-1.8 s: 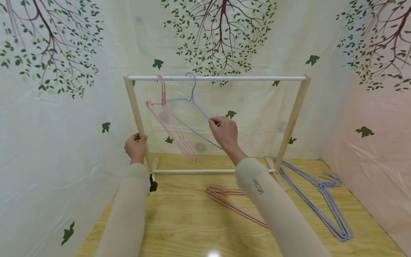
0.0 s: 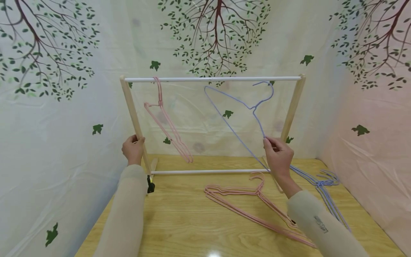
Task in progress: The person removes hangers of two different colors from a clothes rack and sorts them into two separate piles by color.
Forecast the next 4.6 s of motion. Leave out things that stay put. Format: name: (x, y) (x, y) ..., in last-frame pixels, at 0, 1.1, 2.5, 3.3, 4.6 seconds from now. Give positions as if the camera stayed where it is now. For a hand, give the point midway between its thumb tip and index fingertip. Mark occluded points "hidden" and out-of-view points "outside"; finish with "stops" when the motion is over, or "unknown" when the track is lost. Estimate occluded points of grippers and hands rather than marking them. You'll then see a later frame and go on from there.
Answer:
blue clothes hanger: (247, 125) (287, 134) (342, 139) (338, 149) (308, 182)
right hand: (265, 138) (304, 150) (359, 162) (353, 169) (322, 185)

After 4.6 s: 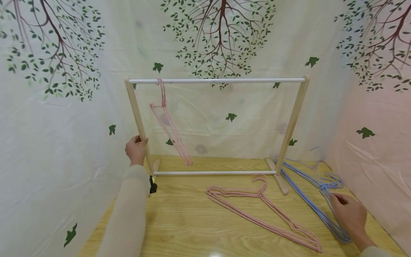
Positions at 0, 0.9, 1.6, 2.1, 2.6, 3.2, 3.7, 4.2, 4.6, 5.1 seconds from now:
pink clothes hanger: (171, 127) (171, 127) (171, 127) (171, 127) (171, 127) (171, 130) (177, 126) (202, 120) (229, 124) (258, 135)
right hand: (333, 195) (338, 191) (299, 164) (242, 136) (197, 129) (184, 136) (193, 131) (221, 130) (250, 137) (282, 152)

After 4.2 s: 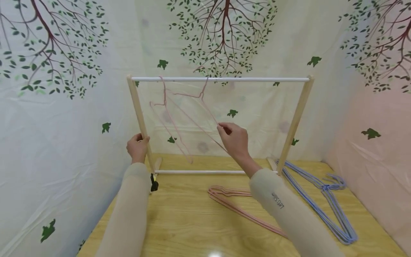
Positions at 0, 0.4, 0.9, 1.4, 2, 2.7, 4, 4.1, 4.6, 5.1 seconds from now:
pink clothes hanger: (202, 116) (227, 120) (255, 131) (256, 160) (256, 188) (259, 200) stops
right hand: (219, 125) (246, 133) (277, 149) (282, 176) (280, 197) (281, 202) (256, 158) (253, 153) (225, 130) (196, 126)

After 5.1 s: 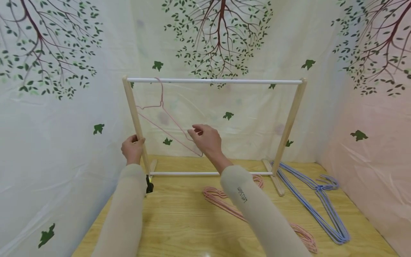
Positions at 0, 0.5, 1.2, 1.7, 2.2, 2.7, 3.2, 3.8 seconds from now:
pink clothes hanger: (167, 125) (167, 125) (173, 120) (188, 114) (224, 112) (242, 126) (250, 146) (250, 173)
right hand: (191, 128) (182, 133) (190, 129) (211, 126) (249, 130) (268, 146) (276, 165) (277, 186)

